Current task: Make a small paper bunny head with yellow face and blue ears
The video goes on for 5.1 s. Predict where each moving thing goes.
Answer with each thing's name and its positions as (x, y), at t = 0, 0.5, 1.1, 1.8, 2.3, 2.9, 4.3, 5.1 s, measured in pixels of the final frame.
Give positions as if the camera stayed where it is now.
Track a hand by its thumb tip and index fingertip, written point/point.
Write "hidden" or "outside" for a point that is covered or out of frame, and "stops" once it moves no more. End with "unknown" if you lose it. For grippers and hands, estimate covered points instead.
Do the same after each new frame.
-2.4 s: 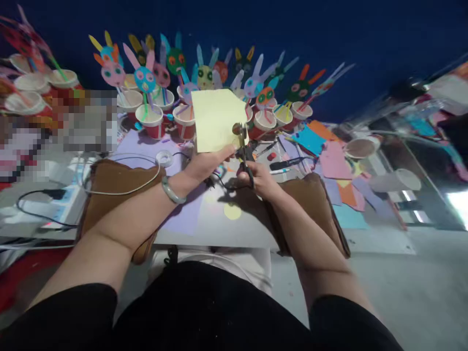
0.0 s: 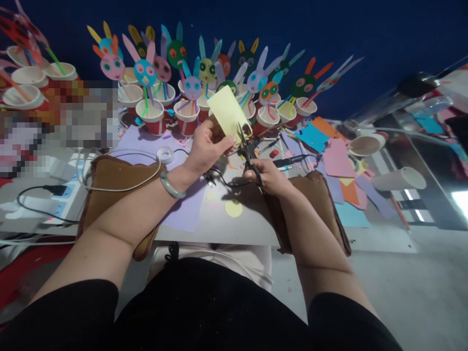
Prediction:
black-handled scissors: (247, 157) (246, 157) (248, 157) (247, 157) (248, 157) (246, 159) (247, 160) (255, 176)
yellow paper sheet: (229, 112) (233, 115) (240, 122) (239, 121) (242, 128) (242, 124) (242, 125) (243, 140)
left hand: (245, 130)/(232, 126) (249, 141)/(237, 132) (245, 140)/(239, 118) (245, 144)/(241, 125) (241, 140)/(238, 120) (245, 138)/(232, 141) (245, 140)/(232, 144) (238, 132)/(226, 139)
right hand: (240, 175)/(254, 175) (238, 177)/(252, 175) (239, 177)/(253, 174) (238, 176)/(251, 174) (240, 175)/(253, 175) (237, 176)/(247, 177) (236, 180)/(250, 177) (257, 198)/(254, 186)

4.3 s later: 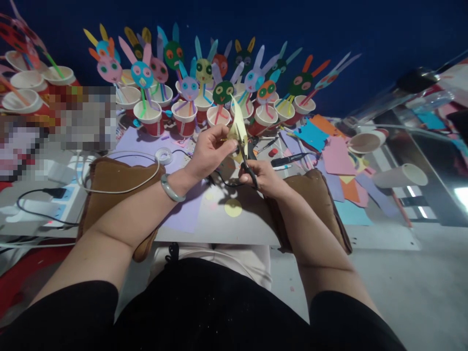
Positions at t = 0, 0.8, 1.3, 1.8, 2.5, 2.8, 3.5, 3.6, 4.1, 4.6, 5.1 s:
black-handled scissors: (245, 160) (254, 176) (268, 166) (254, 164) (248, 161) (248, 158) (255, 151) (267, 144) (309, 143) (254, 154) (246, 155)
yellow paper sheet: (238, 125) (240, 140) (239, 136) (244, 140) (254, 140) (246, 141) (240, 177) (249, 161) (340, 172) stops
left hand: (243, 139)/(230, 144) (235, 131)/(224, 139) (239, 133)/(226, 138) (238, 133)/(228, 138) (240, 140)/(229, 143) (244, 135)/(229, 142) (243, 148)/(232, 151) (242, 147)/(231, 150) (243, 151)/(234, 151) (244, 140)/(238, 145) (245, 142)/(236, 148)
right hand: (234, 180)/(249, 177) (255, 198)/(253, 186) (286, 182)/(262, 188) (259, 182)/(249, 185) (243, 177)/(249, 178) (240, 174)/(249, 176) (238, 168)/(250, 165) (250, 158)/(266, 157) (289, 135)/(294, 139) (238, 167)/(242, 166) (233, 173)/(240, 171)

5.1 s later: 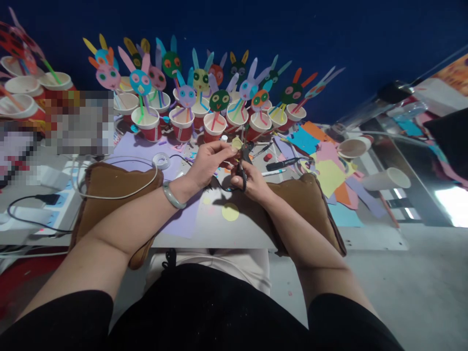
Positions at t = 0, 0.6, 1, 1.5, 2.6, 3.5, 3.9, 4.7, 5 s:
left hand: (240, 148)/(232, 153) (241, 149)/(233, 154) (240, 149)/(232, 153) (238, 149)/(232, 153) (237, 147)/(229, 152) (238, 144)/(227, 150) (235, 141)/(226, 147) (232, 138)/(223, 144) (231, 136)/(222, 142)

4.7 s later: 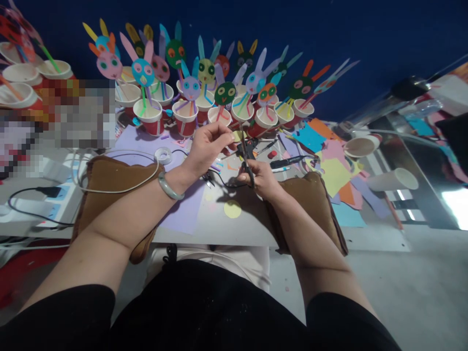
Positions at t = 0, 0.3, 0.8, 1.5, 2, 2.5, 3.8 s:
black-handled scissors: (246, 158) (245, 158) (245, 158) (245, 159) (245, 158) (300, 143) (290, 139)
small yellow paper circle: (237, 136) (236, 135) (236, 135) (237, 137) (237, 138) (236, 138) (205, 199)
left hand: (237, 133)/(228, 139) (237, 131)/(227, 137) (236, 128)/(226, 135) (238, 132)/(228, 138) (237, 134)/(228, 139) (238, 131)/(229, 139) (201, 202)/(200, 203)
right hand: (235, 176)/(248, 176) (235, 176)/(248, 177) (233, 177)/(248, 177) (233, 177)/(246, 177) (233, 177)/(248, 177) (314, 140)/(275, 157) (293, 129)/(264, 146)

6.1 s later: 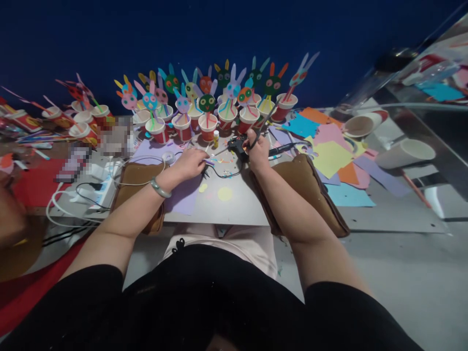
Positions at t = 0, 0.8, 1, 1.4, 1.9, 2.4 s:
right hand: (250, 126)/(245, 144) (244, 130)/(244, 146) (242, 132)/(244, 146) stops

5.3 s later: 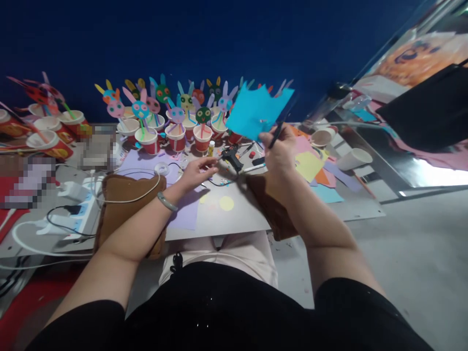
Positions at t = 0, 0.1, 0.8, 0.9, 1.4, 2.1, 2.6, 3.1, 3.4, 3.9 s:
black-handled scissors: (278, 132) (262, 130) (247, 146) (247, 145) (253, 144) (248, 149) (234, 155) (221, 169) stops
blue paper sheet: (256, 111) (228, 126) (217, 152) (216, 153) (216, 153) (218, 151) (191, 130) (198, 132) (202, 135) (201, 135)
left hand: (218, 168)/(217, 161) (213, 160)/(212, 152) (214, 159)/(209, 165) (214, 161)/(211, 163) (211, 160)/(208, 160) (224, 170)/(220, 175) (200, 147)/(195, 153) (205, 153)/(198, 152) (208, 157)/(202, 154) (207, 157)/(202, 155)
right hand: (260, 128)/(271, 134) (240, 143)/(252, 146) (230, 158)/(240, 158) (231, 157)/(240, 158) (235, 152)/(238, 155) (231, 155)/(237, 159) (221, 169)/(229, 168) (215, 180)/(230, 181) stops

